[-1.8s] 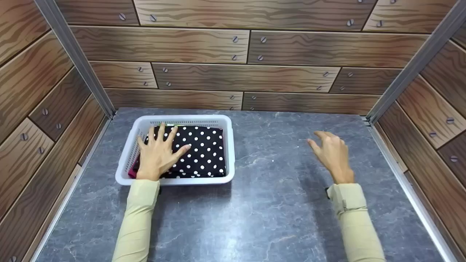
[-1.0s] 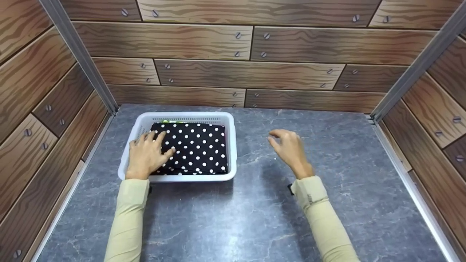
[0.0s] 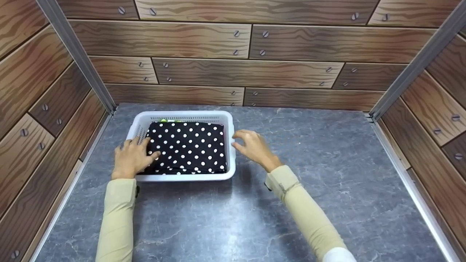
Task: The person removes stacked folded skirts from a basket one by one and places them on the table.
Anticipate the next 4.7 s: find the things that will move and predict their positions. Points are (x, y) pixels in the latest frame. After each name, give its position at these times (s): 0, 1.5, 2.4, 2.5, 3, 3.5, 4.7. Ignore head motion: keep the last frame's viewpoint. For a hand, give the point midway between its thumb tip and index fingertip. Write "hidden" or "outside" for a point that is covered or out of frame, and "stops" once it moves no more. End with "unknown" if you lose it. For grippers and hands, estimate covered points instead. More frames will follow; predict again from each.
right hand: (240, 143) (212, 139) (211, 145) stops

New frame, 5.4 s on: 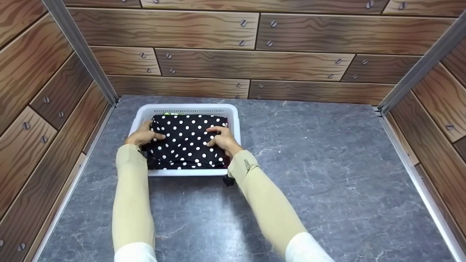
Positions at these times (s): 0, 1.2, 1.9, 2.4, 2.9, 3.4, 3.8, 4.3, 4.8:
folded black skirt with white polka dots: (188, 141) (186, 137) (187, 135) (189, 134) (195, 127) (210, 124) (223, 123) (242, 125) (267, 129)
left hand: (169, 134) (169, 135) (170, 132) (172, 129) (175, 122) (188, 119) (197, 119) (217, 120) (241, 124)
right hand: (215, 142) (217, 133) (219, 130) (221, 129) (229, 124) (244, 123) (256, 123) (275, 125) (297, 129)

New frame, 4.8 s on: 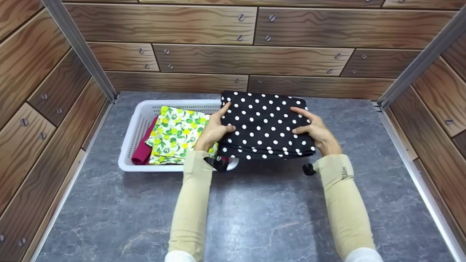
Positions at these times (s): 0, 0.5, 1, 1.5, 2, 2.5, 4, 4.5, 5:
folded black skirt with white polka dots: (265, 124) (283, 131) (286, 142) (283, 149) (282, 148) (278, 137) (274, 117) stops
left hand: (239, 119) (256, 127) (261, 137) (257, 147) (272, 167) (270, 154) (275, 133) (258, 129) (238, 127)
right hand: (295, 125) (314, 129) (316, 141) (315, 145) (310, 159) (301, 154) (292, 132) (278, 127) (272, 126)

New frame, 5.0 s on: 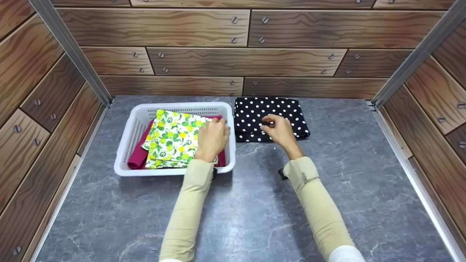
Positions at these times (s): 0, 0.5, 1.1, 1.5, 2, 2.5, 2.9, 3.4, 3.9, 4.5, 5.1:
left hand: (234, 129) (208, 128) (184, 127) (172, 128) (166, 129) (166, 131) (168, 132) (167, 132) (170, 134) (178, 139) (176, 138)
right hand: (268, 127) (261, 123) (246, 122) (234, 121) (221, 127) (217, 133) (214, 136) (213, 144) (209, 143) (207, 144) (211, 140)

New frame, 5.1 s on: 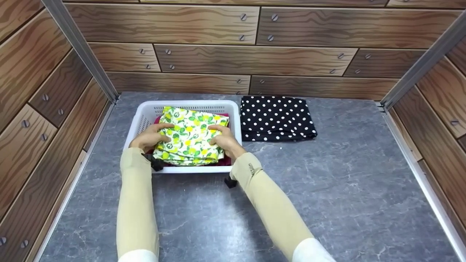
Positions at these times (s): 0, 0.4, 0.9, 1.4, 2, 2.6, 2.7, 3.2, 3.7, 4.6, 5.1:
folded lemon-print skirt: (191, 136) (194, 129) (202, 123) (217, 121) (240, 122) (270, 132) (275, 134) (292, 145) (293, 158) (280, 165) (277, 159)
left hand: (182, 136) (182, 129) (189, 123) (202, 121) (223, 122) (251, 132) (256, 135) (273, 146) (275, 158) (262, 166) (257, 160)
right hand: (217, 138) (220, 132) (231, 126) (247, 124) (270, 125) (300, 134) (305, 137) (320, 149) (320, 158) (307, 162) (303, 158)

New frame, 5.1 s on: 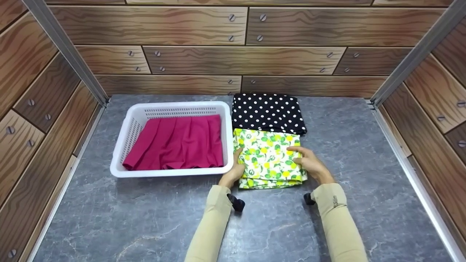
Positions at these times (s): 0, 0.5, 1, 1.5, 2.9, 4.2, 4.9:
left hand: (249, 160) (252, 159) (270, 166) (250, 145) (191, 135) (161, 135) (161, 132)
right hand: (295, 157) (298, 157) (300, 147) (279, 133) (225, 125) (210, 132) (209, 138)

